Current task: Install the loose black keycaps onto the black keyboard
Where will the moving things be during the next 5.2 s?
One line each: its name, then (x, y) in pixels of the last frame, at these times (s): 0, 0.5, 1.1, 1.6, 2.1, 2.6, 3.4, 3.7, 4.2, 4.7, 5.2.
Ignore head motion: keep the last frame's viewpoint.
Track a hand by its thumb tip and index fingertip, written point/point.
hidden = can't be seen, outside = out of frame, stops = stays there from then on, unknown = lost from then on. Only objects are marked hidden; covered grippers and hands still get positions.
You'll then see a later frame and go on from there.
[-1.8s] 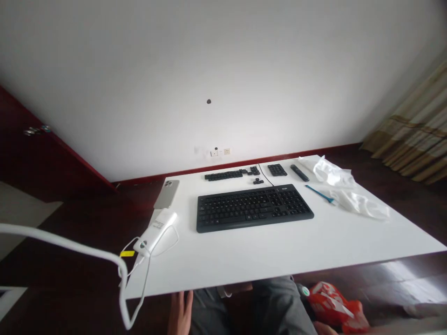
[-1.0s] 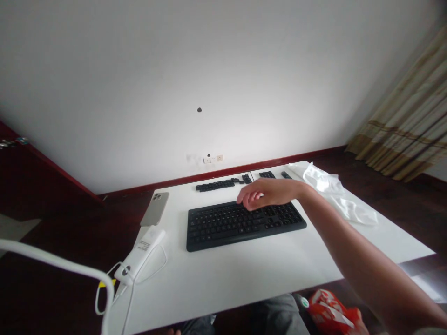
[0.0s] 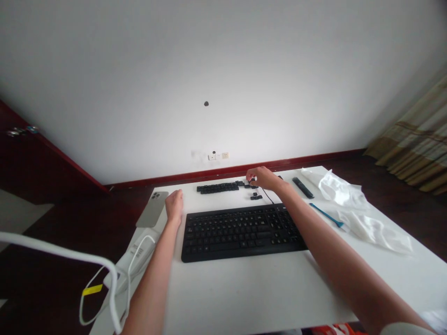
wide black keycap: (247, 186) (247, 186) (240, 185) (267, 216) (264, 221) (263, 221) (262, 220) stops
left hand: (182, 192)/(180, 200) (186, 191)/(185, 200) (187, 191)/(186, 201) (190, 191)/(188, 201) stops
right hand: (254, 183)/(248, 182) (251, 188)/(247, 187) (245, 187)/(240, 181) (266, 220)/(262, 217) (265, 222)/(260, 222) (264, 221)/(260, 221) (264, 221)/(259, 220) (265, 222)/(259, 222) (264, 189)/(285, 200) (253, 201)/(273, 210) (246, 203)/(266, 211)

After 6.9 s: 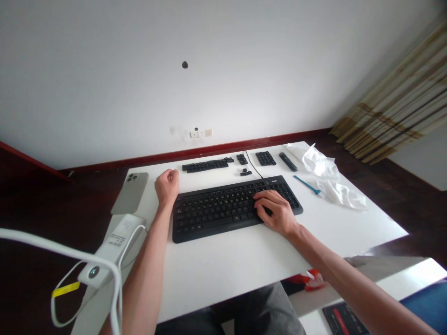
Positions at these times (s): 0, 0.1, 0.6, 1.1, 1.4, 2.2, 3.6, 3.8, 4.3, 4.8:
black keycap: (231, 161) (231, 161) (231, 161) (231, 161) (231, 161) (231, 161) (231, 163) (234, 166) (235, 162) (249, 185)
right hand: (257, 205)/(254, 209) (256, 207)/(253, 210) (255, 205)/(252, 208) (243, 150)/(238, 152) (238, 156)/(232, 160) (238, 161)/(234, 164) (234, 161)/(231, 163) (234, 164)/(233, 165) (237, 166)/(234, 164) (252, 188)/(246, 186)

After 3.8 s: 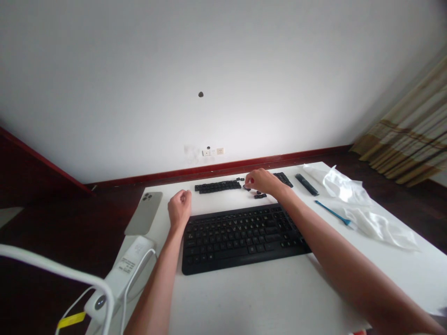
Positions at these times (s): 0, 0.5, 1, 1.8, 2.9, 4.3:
black keycap: (247, 188) (249, 184) (265, 211) (267, 215) (267, 214) hidden
right hand: (247, 186)/(247, 186) (252, 189)/(247, 187) (268, 214)/(262, 212) (270, 216)/(265, 217) (265, 214)/(268, 212) (253, 204)/(271, 210)

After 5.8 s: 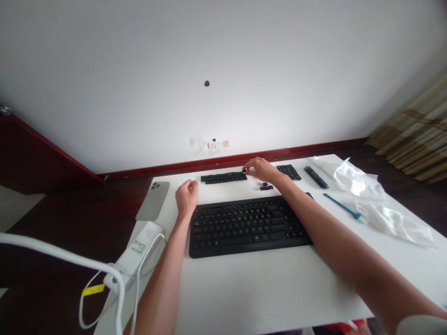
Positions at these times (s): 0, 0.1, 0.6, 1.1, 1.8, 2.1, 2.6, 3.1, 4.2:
wide black keycap: (245, 170) (245, 170) (261, 181) (280, 201) (279, 202) (276, 201) (276, 202) (276, 203) (273, 204)
right hand: (247, 173)/(242, 171) (247, 172)/(243, 172) (263, 183)/(258, 182) (283, 203)/(277, 201) (279, 202)/(275, 203) (275, 199)/(272, 201) (278, 202)/(274, 204) (278, 201)/(273, 202) (271, 202)/(268, 206)

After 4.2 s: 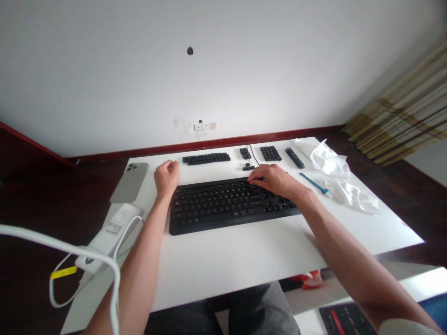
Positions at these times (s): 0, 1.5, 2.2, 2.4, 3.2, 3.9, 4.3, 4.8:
wide black keycap: (252, 182) (271, 173) (266, 177) (258, 179) (256, 183) stops
right hand: (251, 181)/(248, 184) (269, 173)/(269, 173) (265, 179)/(262, 179) (259, 178)/(255, 177) (257, 181)/(254, 183) (257, 149)/(267, 168) (249, 153)/(262, 169) (246, 155)/(260, 170)

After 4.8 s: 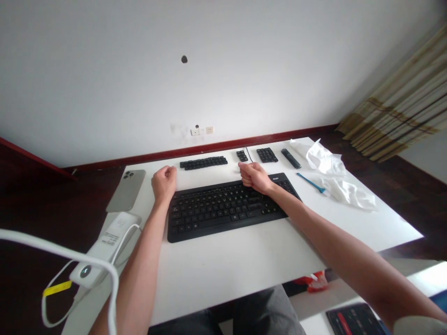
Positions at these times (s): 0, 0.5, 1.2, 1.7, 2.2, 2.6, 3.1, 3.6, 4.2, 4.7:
right hand: (243, 158)/(257, 171) (242, 180)/(252, 182) (251, 191)/(246, 191) (251, 193)/(249, 196) (250, 191)/(250, 195) (249, 192)/(247, 193) (238, 149)/(230, 151) (230, 158)/(221, 162) (228, 160)/(220, 164) (231, 159)/(224, 162)

